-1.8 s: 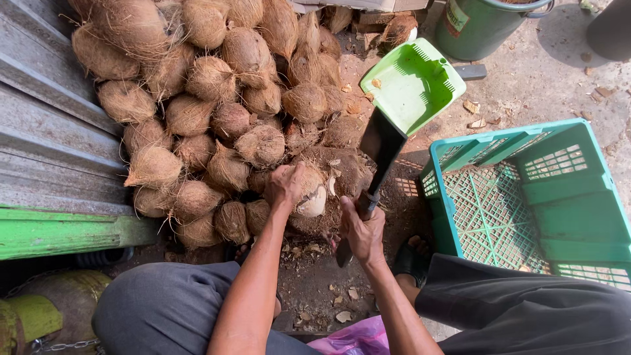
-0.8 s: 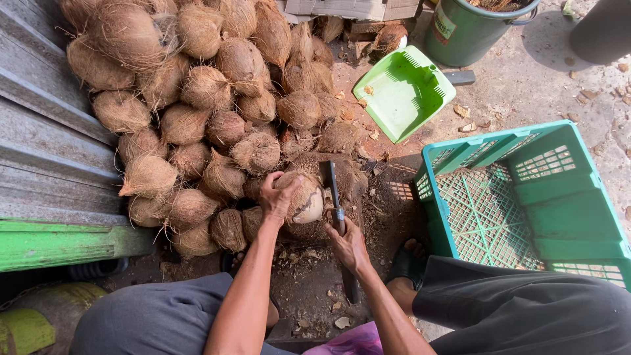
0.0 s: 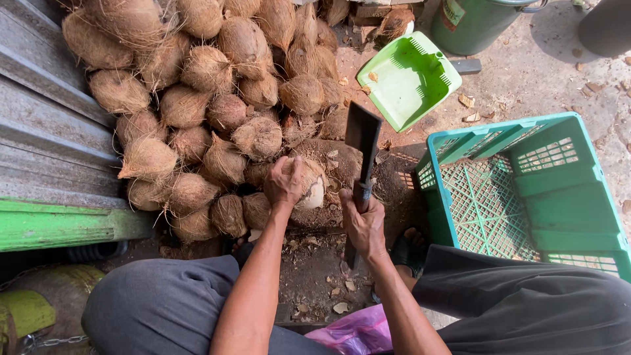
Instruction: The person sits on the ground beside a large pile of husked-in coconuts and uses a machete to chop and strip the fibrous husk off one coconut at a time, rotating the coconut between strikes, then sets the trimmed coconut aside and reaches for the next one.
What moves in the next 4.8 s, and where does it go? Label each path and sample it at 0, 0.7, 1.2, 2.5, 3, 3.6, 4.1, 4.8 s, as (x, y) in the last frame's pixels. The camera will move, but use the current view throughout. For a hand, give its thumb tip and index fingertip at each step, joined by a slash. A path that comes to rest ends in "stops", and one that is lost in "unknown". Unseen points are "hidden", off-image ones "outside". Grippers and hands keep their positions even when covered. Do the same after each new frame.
machete: (362, 176) (346, 194) (331, 196) (352, 195) (385, 173) (330, 206) (334, 206) (339, 203)
right hand: (344, 199)/(349, 218) (332, 206)/(343, 223) (328, 211)/(335, 225) (340, 208)/(352, 225) (347, 202)/(350, 219) (323, 212)/(334, 227) stops

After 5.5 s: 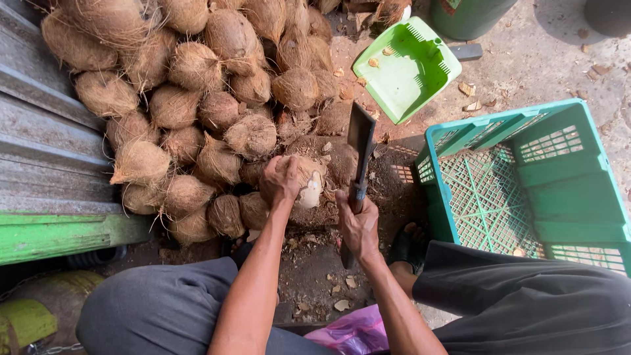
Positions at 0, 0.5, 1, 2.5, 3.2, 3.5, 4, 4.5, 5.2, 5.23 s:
machete: (359, 176) (331, 203) (338, 202) (331, 205) (353, 191) (338, 202) (339, 200) (342, 184) (334, 204) (334, 204)
right hand: (340, 199)/(345, 216) (327, 214)/(331, 229) (322, 213)/(336, 227) (317, 220)/(326, 230) (343, 204)/(347, 209) (325, 210)/(335, 225) (325, 213)/(333, 229) (329, 207)/(341, 223) (327, 214)/(330, 225) (326, 215)/(331, 227)

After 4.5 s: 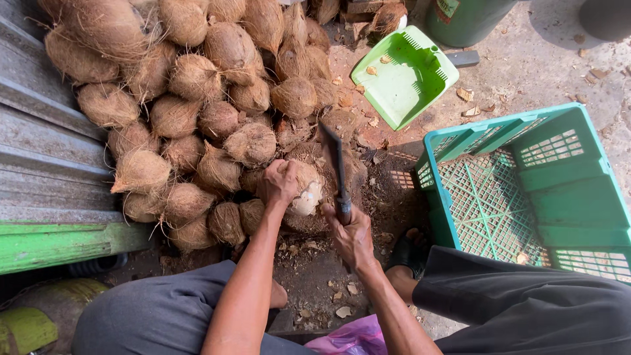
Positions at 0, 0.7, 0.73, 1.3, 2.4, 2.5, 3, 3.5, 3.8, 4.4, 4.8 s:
machete: (342, 189) (335, 210) (335, 210) (339, 209) (367, 174) (343, 199) (337, 207) (335, 203) (342, 193) (357, 181) (335, 209)
left hand: (291, 163)/(287, 172) (292, 160)/(287, 167) (291, 161)/(285, 166) (288, 167)/(283, 168) (293, 160)/(288, 168) (294, 160)/(287, 164) (294, 164)/(284, 166) (295, 162)/(288, 168) (294, 168)/(286, 166) (296, 163)/(284, 162) (307, 171)/(284, 166)
right hand: (329, 212)/(341, 229) (328, 220)/(331, 231) (327, 221)/(332, 233) (325, 221)/(335, 233) (343, 202)/(346, 220) (332, 207)/(337, 224) (332, 217)/(334, 227) (326, 217)/(332, 229) (332, 212)/(341, 227) (339, 204)/(343, 218) (326, 224)/(337, 235)

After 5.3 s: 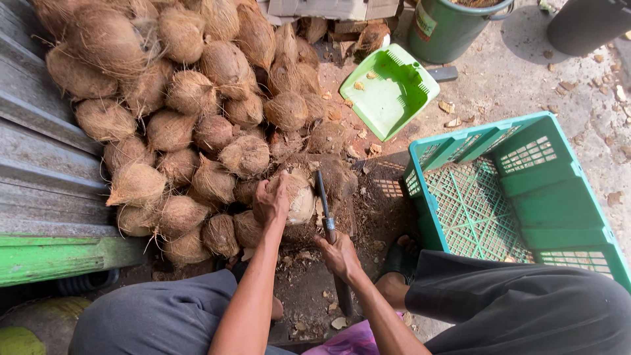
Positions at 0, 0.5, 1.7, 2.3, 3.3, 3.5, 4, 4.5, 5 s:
machete: (328, 223) (344, 205) (331, 220) (347, 188) (350, 191) (333, 220) (341, 201) (362, 180) (363, 188)
left hand: (280, 173)/(270, 183) (286, 170)/(284, 177) (287, 168)/(287, 183) (286, 169)/(286, 184) (286, 176)/(283, 182) (290, 171)/(282, 175) (293, 180)/(276, 174) (285, 170)/(281, 179) (286, 173)/(284, 179)
right hand: (316, 236)/(329, 247) (332, 219)/(338, 232) (317, 227)/(326, 237) (331, 217)/(337, 231) (335, 218)/(338, 234) (324, 235)/(329, 246) (332, 217)/(338, 221) (345, 216)/(349, 227) (341, 215)/(345, 233)

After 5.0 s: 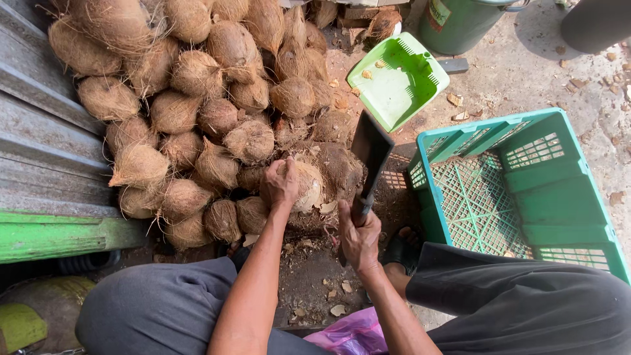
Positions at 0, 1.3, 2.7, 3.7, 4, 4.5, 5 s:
partly shelled coconut: (299, 187) (300, 190) (297, 189) (296, 190) (295, 190) (285, 190) (293, 186)
machete: (367, 180) (332, 207) (330, 204) (338, 203) (330, 215) (326, 214) (351, 189)
left hand: (289, 162)/(286, 169) (289, 161)/(285, 170) (286, 163)/(282, 172) (288, 163)/(282, 170) (289, 163)/(283, 172) (277, 165)/(267, 172) (287, 163)/(277, 167)
right hand: (343, 207)/(346, 225) (327, 218)/(336, 232) (324, 218)/(336, 234) (327, 220)/(333, 234) (318, 235)/(329, 247) (316, 233)/(327, 241) (337, 211)/(347, 229)

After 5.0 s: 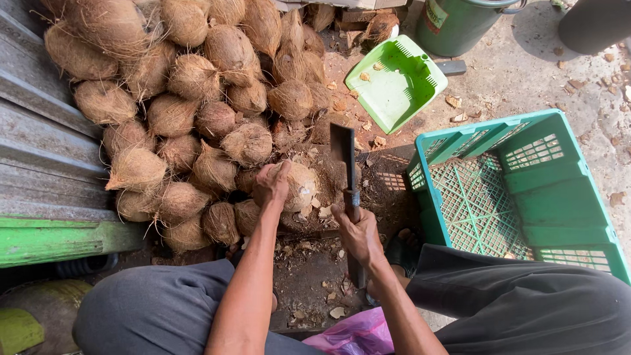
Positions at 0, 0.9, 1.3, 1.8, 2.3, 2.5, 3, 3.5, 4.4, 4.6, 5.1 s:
machete: (350, 190) (370, 173) (362, 179) (327, 207) (335, 207) (337, 199) (333, 204) (329, 209) (346, 199) (335, 208) (341, 203)
right hand: (336, 212)/(347, 230) (339, 211)/(344, 225) (333, 210)/(336, 227) (327, 223)/(328, 236) (323, 216)/(330, 231) (324, 217)/(335, 232) (322, 220)/(330, 233) (323, 226)/(323, 233) (332, 213)/(344, 229) (322, 222)/(327, 231) (325, 218)/(336, 234)

